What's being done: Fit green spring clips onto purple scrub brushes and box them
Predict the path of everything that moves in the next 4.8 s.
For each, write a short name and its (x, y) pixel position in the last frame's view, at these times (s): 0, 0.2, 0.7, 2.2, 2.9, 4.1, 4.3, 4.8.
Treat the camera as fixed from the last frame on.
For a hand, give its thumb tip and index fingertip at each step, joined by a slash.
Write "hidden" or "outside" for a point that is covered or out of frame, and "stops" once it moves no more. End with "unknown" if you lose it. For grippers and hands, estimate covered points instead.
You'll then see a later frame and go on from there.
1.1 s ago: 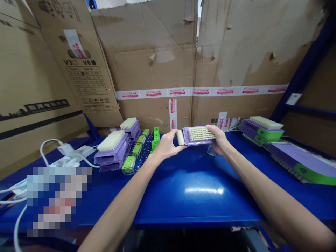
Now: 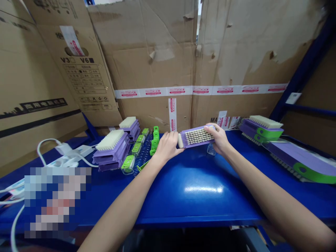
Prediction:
purple scrub brush with green clip: (198, 137) (198, 137) (198, 136) (197, 134) (198, 135) (187, 133) (183, 133) (186, 139)
left hand: (184, 147)/(179, 139) (185, 148)/(180, 141) (185, 147)/(184, 135) (186, 145)/(180, 128) (186, 146)/(182, 134) (184, 131)/(178, 130) (184, 134)/(172, 128) (186, 146)/(187, 134)
right hand: (205, 127)/(207, 126) (206, 127)/(207, 127) (206, 127)/(208, 127) (208, 125)/(207, 123) (209, 124)/(208, 125) (202, 126)/(200, 126) (206, 130)/(210, 127) (208, 141)/(207, 139)

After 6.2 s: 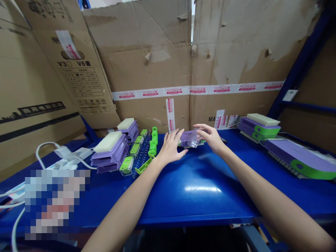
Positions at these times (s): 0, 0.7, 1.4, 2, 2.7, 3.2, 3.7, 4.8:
purple scrub brush with green clip: (190, 138) (193, 140) (199, 142) (195, 143) (190, 140) (192, 141) (191, 139) (186, 141)
clear plastic cap: (194, 140) (183, 140) (176, 140) (178, 143) (174, 135) (175, 135) (174, 138) (170, 134)
left hand: (187, 150)/(185, 130) (192, 148)/(183, 128) (186, 145)/(177, 130) (191, 152)/(181, 134) (185, 139)/(175, 127) (179, 134)/(175, 135) (176, 134)/(176, 139) (174, 134)/(169, 131)
right hand: (196, 132)/(193, 127) (193, 133)/(195, 125) (204, 147)/(199, 133) (201, 150)/(194, 135) (195, 141)/(191, 132) (201, 130)/(191, 143) (201, 133)/(193, 139) (193, 139)/(185, 141)

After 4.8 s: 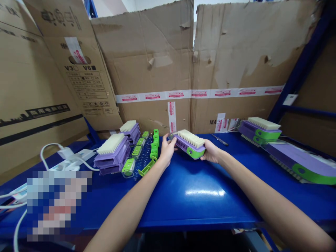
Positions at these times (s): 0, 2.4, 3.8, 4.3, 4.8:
purple scrub brush with green clip: (188, 143) (197, 149) (205, 153) (304, 147) (304, 147)
purple scrub brush with green clip: (299, 162) hidden hidden hidden (283, 155)
left hand: (175, 136)/(170, 133) (181, 151)/(190, 142) (188, 155)/(198, 146) (188, 156)/(198, 146) (192, 155)/(190, 139)

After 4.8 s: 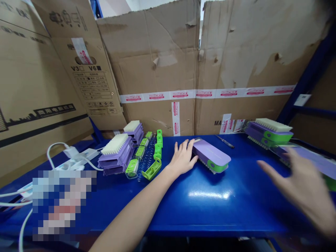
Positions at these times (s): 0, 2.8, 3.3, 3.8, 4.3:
left hand: (197, 157)/(194, 140) (198, 161)/(199, 149) (182, 153)/(185, 152) (168, 131)/(171, 127) (129, 147)/(117, 133)

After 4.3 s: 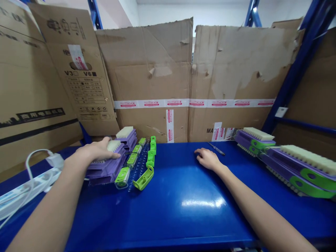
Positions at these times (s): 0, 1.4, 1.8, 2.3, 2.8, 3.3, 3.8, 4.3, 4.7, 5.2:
purple scrub brush without clip: (108, 154) (187, 154) (189, 156) (187, 155) (187, 155) (187, 155) (186, 155) (187, 155) (186, 153) (187, 156)
left hand: (120, 154)/(109, 139) (186, 154)/(189, 149) (187, 154)/(190, 152) (185, 154)/(187, 150) (182, 153)/(187, 150) (180, 154)/(187, 150) (177, 157)/(186, 149) (179, 154)/(186, 150) (180, 153)/(180, 145) (179, 153)/(182, 146)

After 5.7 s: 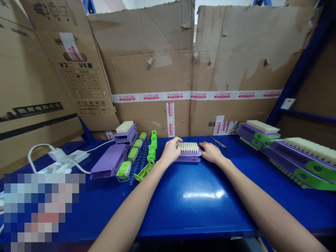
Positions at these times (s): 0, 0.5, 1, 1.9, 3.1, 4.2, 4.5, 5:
purple scrub brush without clip: (187, 152) (186, 153) (185, 154) (192, 159) (188, 149) stops
left hand: (178, 146)/(183, 141) (177, 145)/(182, 141) (177, 147)/(180, 142) (192, 146)/(191, 146) (189, 157)/(193, 144) (164, 128)/(176, 127) (178, 133)/(179, 132) (168, 130)/(164, 128)

